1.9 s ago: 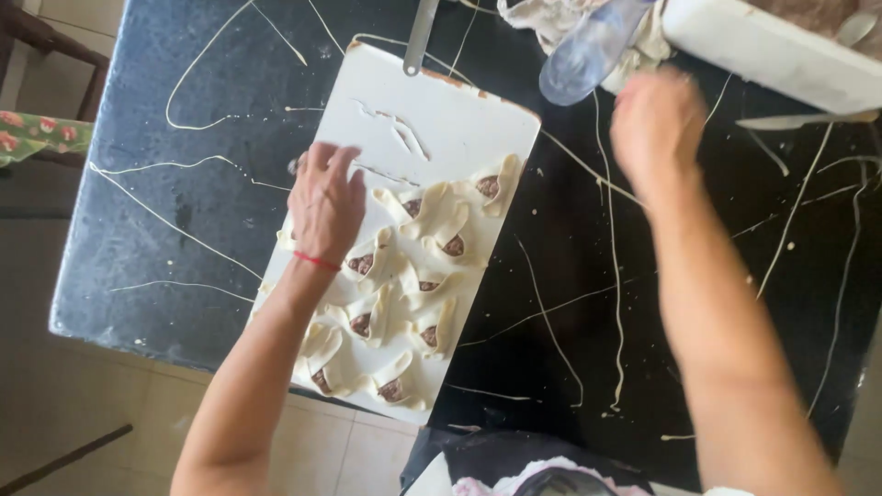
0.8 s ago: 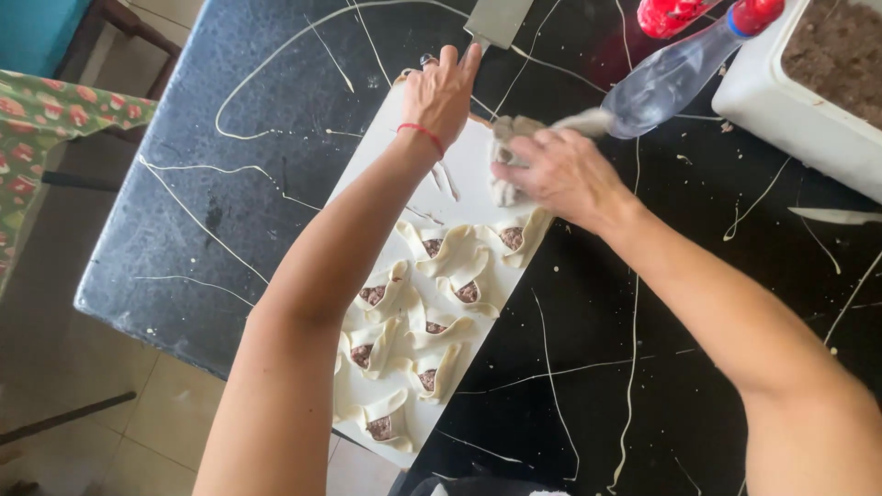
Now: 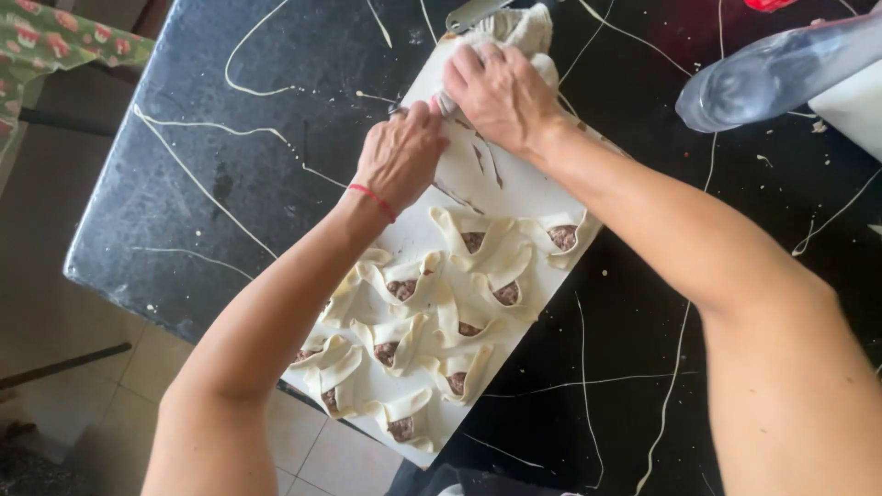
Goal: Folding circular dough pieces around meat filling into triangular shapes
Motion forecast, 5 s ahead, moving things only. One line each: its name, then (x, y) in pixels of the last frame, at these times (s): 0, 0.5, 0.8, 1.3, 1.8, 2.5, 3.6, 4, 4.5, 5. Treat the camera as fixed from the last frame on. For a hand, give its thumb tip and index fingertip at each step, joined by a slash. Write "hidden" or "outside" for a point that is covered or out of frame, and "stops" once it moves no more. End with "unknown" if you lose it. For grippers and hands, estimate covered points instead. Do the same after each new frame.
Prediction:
crumpled off-white rag: (513, 44) (558, 37) (588, 29) stops
left hand: (443, 137)/(434, 99) (454, 136)/(437, 87) (467, 122)/(443, 116) (632, 430)/(659, 404) outside outside outside outside outside outside
right hand: (457, 71)/(463, 63) (539, 33)/outside (607, 142)/(591, 86) outside outside outside outside outside outside outside

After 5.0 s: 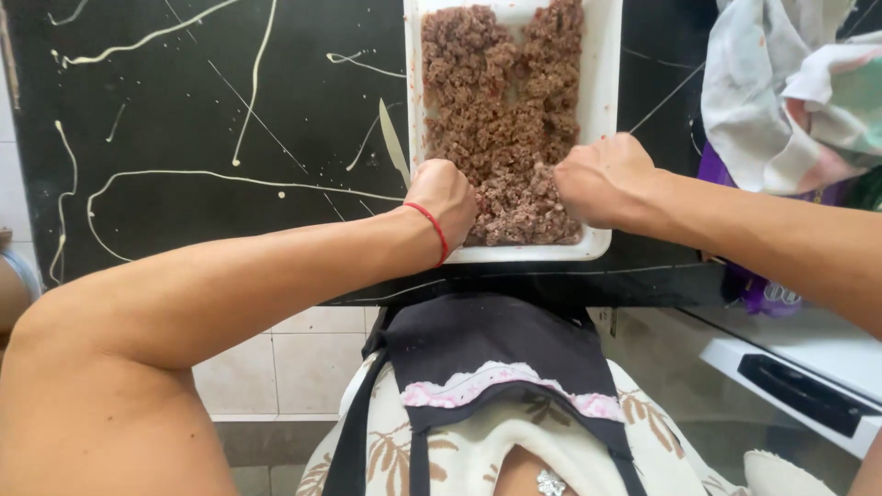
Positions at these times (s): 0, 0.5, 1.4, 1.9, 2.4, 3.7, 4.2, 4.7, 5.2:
metal spoon with dark handle: (524, 73) (531, 138) (536, 178) (538, 198) (524, 195) (574, 192) stops
knife with pale handle: (395, 149) (395, 149) (395, 149) (395, 149) (395, 149) (395, 149) (395, 149) (379, 135) (371, 185)
green plastic dough wrapper: hidden hidden hidden hidden hidden hidden (301, 291) (138, 242) (88, 237)
left hand: (457, 208)/(445, 210) (446, 140)/(422, 152) (453, 222)/(454, 221) (434, 172)/(427, 182) (431, 167)/(421, 178) outside (224, 234)/(267, 229) (141, 200)/(163, 200) (118, 187)/(127, 187)
right hand: (572, 193)/(585, 201) (543, 135)/(553, 155) (559, 142)/(579, 171) (556, 195)/(555, 204) (548, 209)/(554, 210) unknown

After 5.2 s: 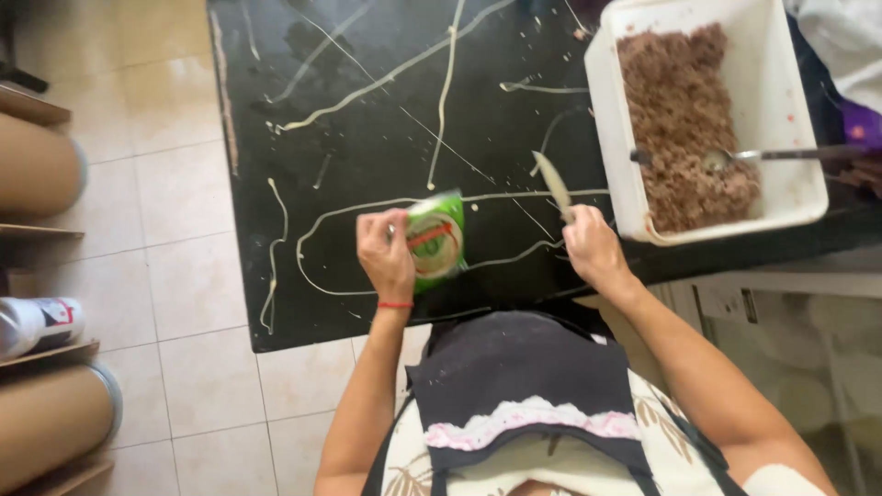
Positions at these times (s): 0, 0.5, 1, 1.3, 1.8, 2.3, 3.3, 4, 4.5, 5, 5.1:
knife with pale handle: (560, 197) (457, 228) (445, 197) (526, 162) (545, 187) stops
green plastic dough wrapper: (434, 240) (427, 196) (449, 201) (420, 223) (457, 264) (491, 276) (519, 288) (511, 245) (479, 270) (490, 328) (515, 319)
stack of round dough discs: hidden hidden hidden hidden hidden hidden (512, 254) (437, 219) (404, 245) stops
left hand: (403, 213)/(405, 214) (403, 193)/(402, 191) (420, 203)/(418, 204) (391, 220)/(393, 222) (432, 209)/(440, 225) (471, 254)/(467, 251) (457, 260)/(463, 257) (393, 230)/(393, 240) (464, 295)/(481, 287) (480, 333)/(504, 305) (500, 350)/(514, 330)
right hand: (568, 227)/(568, 214) (481, 260)/(480, 261) (469, 232)/(465, 246) (532, 192)/(536, 192) (461, 245)/(450, 221) (492, 246)/(485, 234) (539, 282)/(551, 280) (540, 273)/(542, 272) (450, 314)/(445, 297) (494, 310)/(492, 306) (517, 284)/(512, 286)

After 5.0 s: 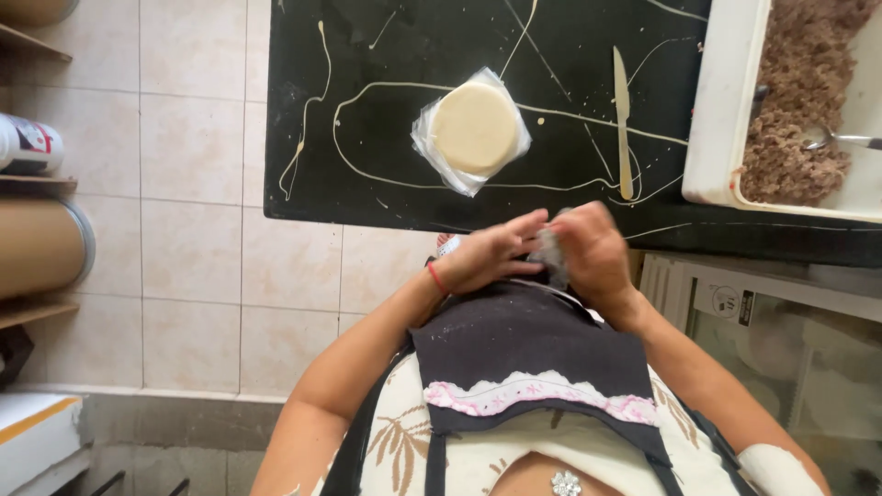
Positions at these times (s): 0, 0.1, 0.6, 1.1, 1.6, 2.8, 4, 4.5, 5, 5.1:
green plastic dough wrapper: (549, 248) (575, 246) (554, 299) hidden hidden hidden hidden hidden hidden hidden
stack of round dough discs: (473, 128) (473, 128) (473, 128) (473, 128) (481, 121) (389, 113) (506, 120) (511, 109) stops
round dough disc: hidden hidden hidden hidden hidden hidden (462, 64) outside (417, 37) (417, 37)
clear plastic separator sheet: hidden hidden hidden hidden hidden hidden (514, 124) (510, 117) (529, 84) (558, 76)
left hand: (527, 255)/(554, 234) (538, 278)/(553, 264) (536, 299)/(537, 296) (550, 281)/(579, 271) (508, 160)/(510, 133) (388, 128)/(399, 128) (455, 18)/(462, 10) outside (397, 5)/outside (451, 60)/(430, 43)
right hand: (561, 228)/(554, 226) (590, 208)/(582, 210) (565, 318)/(556, 317) (541, 287)/(542, 290) (546, 166)/(550, 147) (391, 126)/(402, 134) (554, 145)/(549, 156) (555, 125)/(553, 120) (550, 84)/(549, 100) (583, 62)/(596, 85)

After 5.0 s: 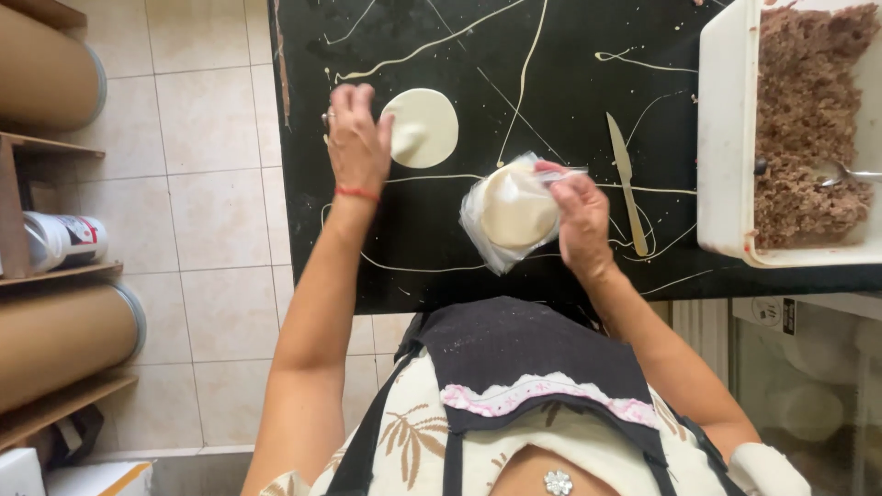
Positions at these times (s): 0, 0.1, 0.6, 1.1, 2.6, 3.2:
stack of round dough discs: (518, 207) (518, 207) (513, 204) (467, 218) (424, 224) (426, 236)
round dough disc: hidden hidden (511, 194) (469, 206) (507, 98) (507, 98)
round dough disc: hidden hidden hidden hidden (420, 215) (469, 214)
clear plastic separator sheet: (531, 186) (557, 176) hidden hidden hidden (528, 240)
left hand: (396, 119)/(381, 104) (453, 164)/(431, 152) (468, 198)/(468, 203) (435, 223)/(442, 230) (406, 238)/(410, 236) (387, 256)/(392, 251)
right hand: (551, 185)/(552, 199) (580, 163)/(596, 182) (480, 220)/(491, 208) (463, 223)/(457, 219) (412, 257)/(414, 227) (500, 198)/(497, 200)

